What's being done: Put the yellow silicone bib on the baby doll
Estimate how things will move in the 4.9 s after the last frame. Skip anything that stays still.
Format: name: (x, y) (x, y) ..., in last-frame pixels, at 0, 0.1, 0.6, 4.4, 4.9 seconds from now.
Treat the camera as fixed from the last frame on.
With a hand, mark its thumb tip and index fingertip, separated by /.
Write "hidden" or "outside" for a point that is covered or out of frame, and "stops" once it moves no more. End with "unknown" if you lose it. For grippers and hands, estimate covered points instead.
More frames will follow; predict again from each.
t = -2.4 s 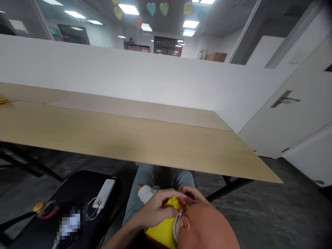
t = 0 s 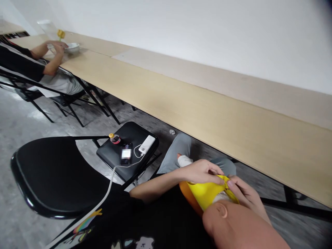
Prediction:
baby doll: (231, 223) (230, 222) (236, 233) (303, 74) (253, 83)
yellow silicone bib with orange pocket: (203, 194) (203, 193) (203, 193) (273, 92) (245, 109)
left hand: (228, 184)/(229, 182) (227, 185)/(229, 182) (232, 189)/(225, 187) (275, 94)/(276, 97) (244, 95)/(241, 98)
right hand: (226, 185)/(227, 191) (226, 185)/(228, 191) (238, 181)/(238, 190) unknown

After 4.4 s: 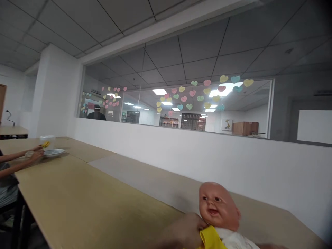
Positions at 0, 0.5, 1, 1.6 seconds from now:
baby doll: (220, 214) (204, 203) (206, 209) (208, 209)
yellow silicone bib with orange pocket: (211, 239) outside stops
left hand: (213, 245)/(216, 247) (201, 222)/(202, 225) (201, 220)/(200, 226) (194, 202)/(190, 197)

